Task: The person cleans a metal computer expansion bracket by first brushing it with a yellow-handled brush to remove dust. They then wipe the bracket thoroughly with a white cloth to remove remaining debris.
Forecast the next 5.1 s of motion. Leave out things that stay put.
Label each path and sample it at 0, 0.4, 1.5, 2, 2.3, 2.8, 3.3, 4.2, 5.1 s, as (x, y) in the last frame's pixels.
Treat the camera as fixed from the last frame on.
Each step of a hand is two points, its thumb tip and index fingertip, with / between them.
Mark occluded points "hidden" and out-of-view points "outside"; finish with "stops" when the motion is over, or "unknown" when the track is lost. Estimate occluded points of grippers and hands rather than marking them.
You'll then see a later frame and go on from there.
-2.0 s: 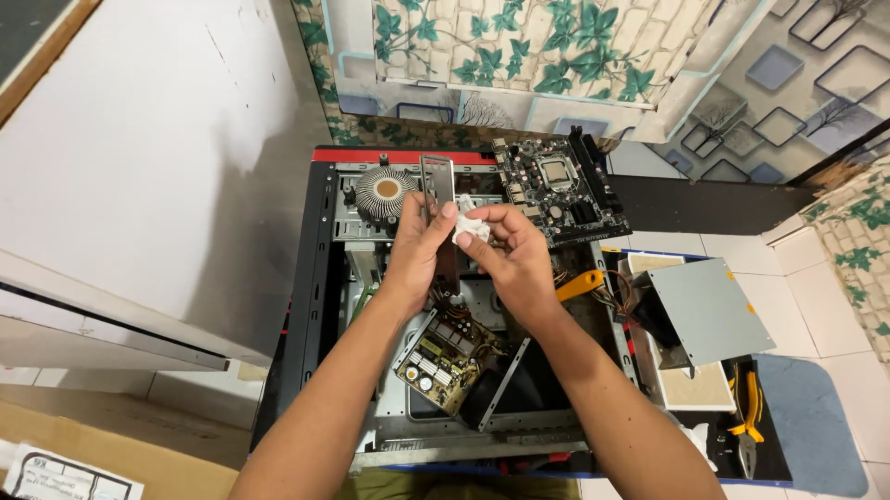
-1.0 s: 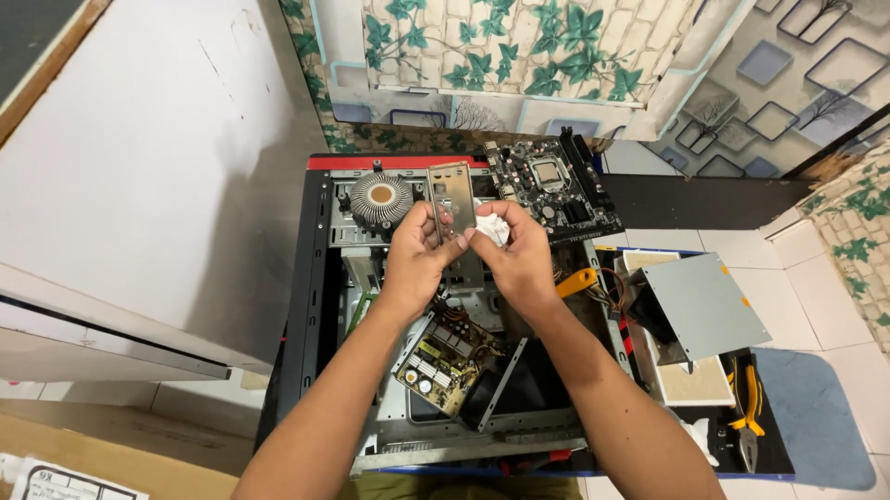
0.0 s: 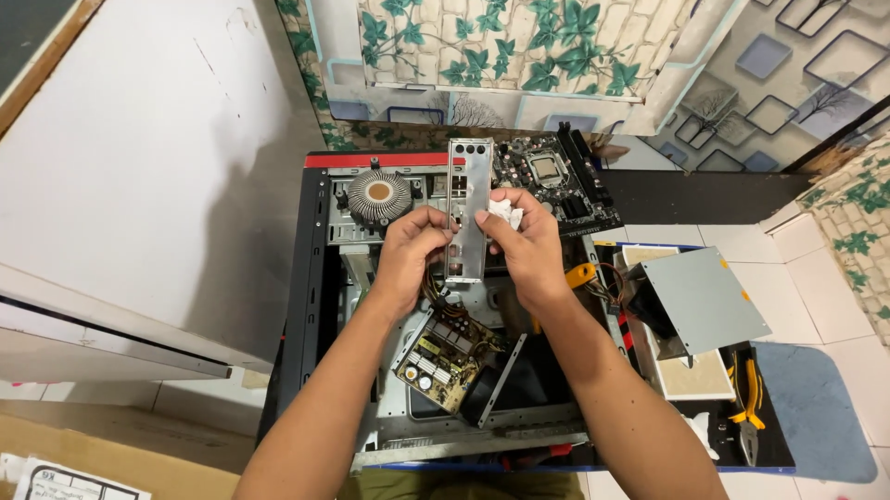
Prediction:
silver metal I/O shield bracket: (469, 211) (474, 196) (451, 201) (461, 202) (463, 209) (453, 209) (454, 209) (461, 217) (464, 225)
crumpled white cloth: (505, 214) (508, 212) (491, 204) (454, 246) (503, 205) (521, 207) (496, 221) (494, 235) (494, 241)
left hand: (448, 232)/(451, 229) (482, 251)/(452, 208) (407, 249)/(478, 216) (424, 251)/(457, 243) (421, 245)/(477, 236) (407, 242)/(479, 228) (415, 240)/(465, 232) (422, 240)/(466, 237) (424, 244)/(461, 249)
right hand: (478, 214)/(488, 201) (482, 210)/(494, 197) (492, 204)/(498, 186) (448, 243)/(449, 227) (492, 211)/(494, 196) (527, 196)/(523, 187) (506, 194)/(490, 198) (463, 223)/(467, 224) (456, 235)/(471, 237)

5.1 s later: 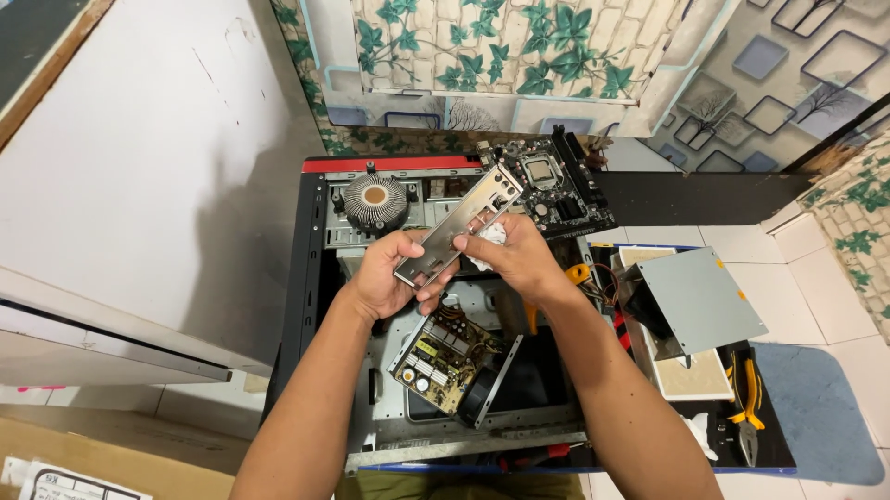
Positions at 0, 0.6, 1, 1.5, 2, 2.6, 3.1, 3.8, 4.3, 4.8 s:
silver metal I/O shield bracket: (458, 228) (457, 223) (457, 223) (457, 222) (455, 214) (449, 207) stops
left hand: (417, 247)/(455, 251) (418, 246)/(460, 245) (420, 245)/(458, 245) (419, 246)/(457, 247) (423, 242)/(457, 209) (422, 236)/(449, 203) (423, 237)/(447, 204) (420, 234)/(446, 206) (419, 231)/(443, 211) (422, 231)/(441, 215)
right hand: (449, 238)/(464, 239) (462, 227)/(464, 225) (457, 224)/(460, 227) (462, 228)/(462, 231) (472, 218)/(470, 212) (467, 225)/(458, 214) (473, 224)/(457, 219) (483, 221)/(458, 216) (483, 218)/(466, 208) (479, 218)/(463, 209)

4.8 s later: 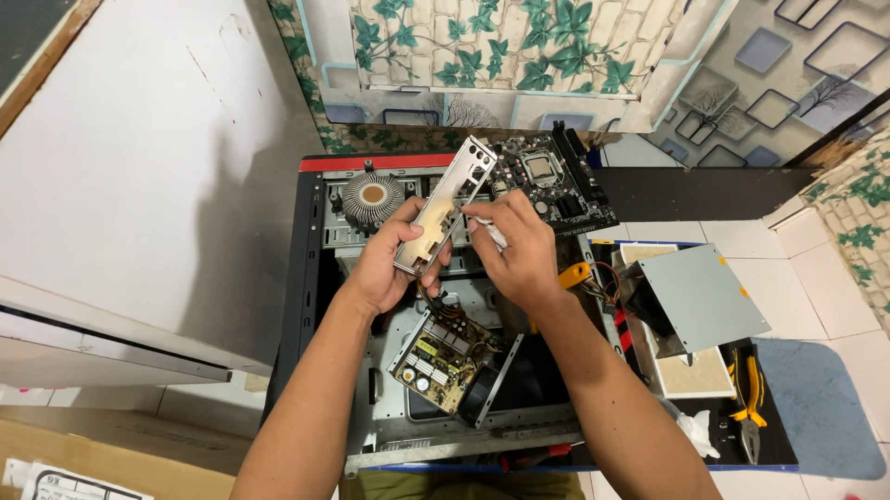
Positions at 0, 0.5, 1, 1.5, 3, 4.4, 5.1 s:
silver metal I/O shield bracket: (445, 206) (446, 208) (445, 207) (449, 212) (464, 203) (447, 216) (442, 220)
crumpled white cloth: (494, 232) (490, 243) (489, 243) (496, 225) (488, 236) (474, 247) (470, 250)
right hand: (479, 217)/(462, 208) (475, 222)/(457, 216) (478, 223)/(454, 217) (479, 225)/(458, 221) (484, 206)/(486, 227) (462, 223)/(459, 237) (456, 224)/(454, 241)

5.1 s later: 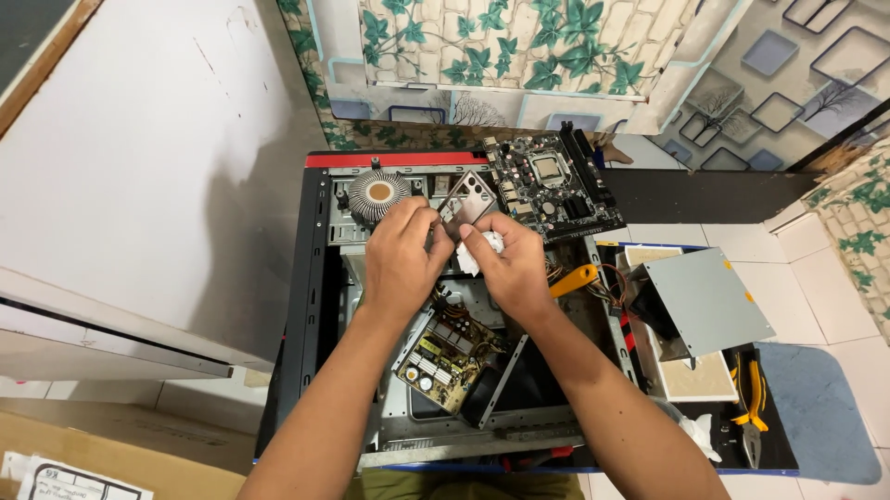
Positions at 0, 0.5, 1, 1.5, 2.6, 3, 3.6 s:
left hand: (438, 222)/(436, 224) (436, 222)/(433, 228) (432, 221)/(430, 226) (395, 207)/(390, 212) outside (137, 456)/(139, 431) (395, 209)/(455, 236)
right hand: (464, 223)/(462, 241) (470, 222)/(468, 241) (472, 223)/(468, 240) (484, 221)/(481, 224) (475, 215)/(483, 238) (483, 211)/(492, 240) (487, 212)/(490, 233)

